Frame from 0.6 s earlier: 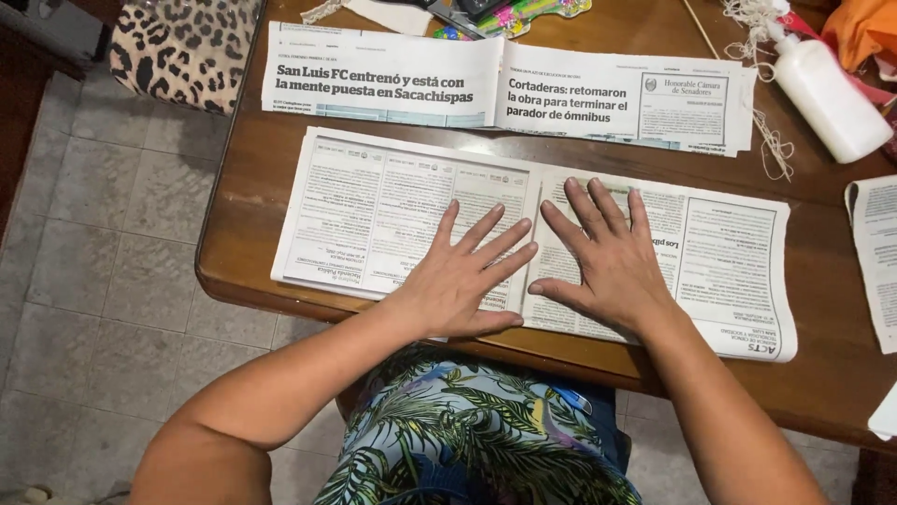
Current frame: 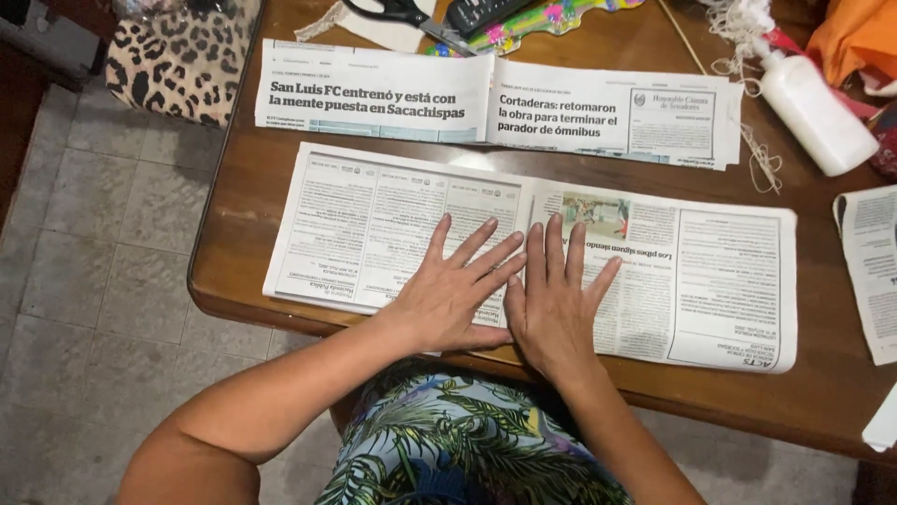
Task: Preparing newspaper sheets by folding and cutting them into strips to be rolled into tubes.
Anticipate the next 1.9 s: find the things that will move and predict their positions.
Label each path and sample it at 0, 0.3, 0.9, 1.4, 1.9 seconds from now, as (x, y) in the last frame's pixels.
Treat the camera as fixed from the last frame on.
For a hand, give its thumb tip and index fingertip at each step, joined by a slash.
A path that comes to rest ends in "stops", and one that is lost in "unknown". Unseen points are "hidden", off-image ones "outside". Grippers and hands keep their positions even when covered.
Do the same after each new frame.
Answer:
left hand: (511, 338)/(531, 256) (512, 333)/(528, 255) (376, 289)/(360, 220) (449, 317)/(447, 305) (491, 328)/(487, 325)
right hand: (512, 280)/(536, 229) (495, 302)/(537, 234) (704, 305)/(756, 265) (565, 320)/(579, 317) (517, 333)/(524, 338)

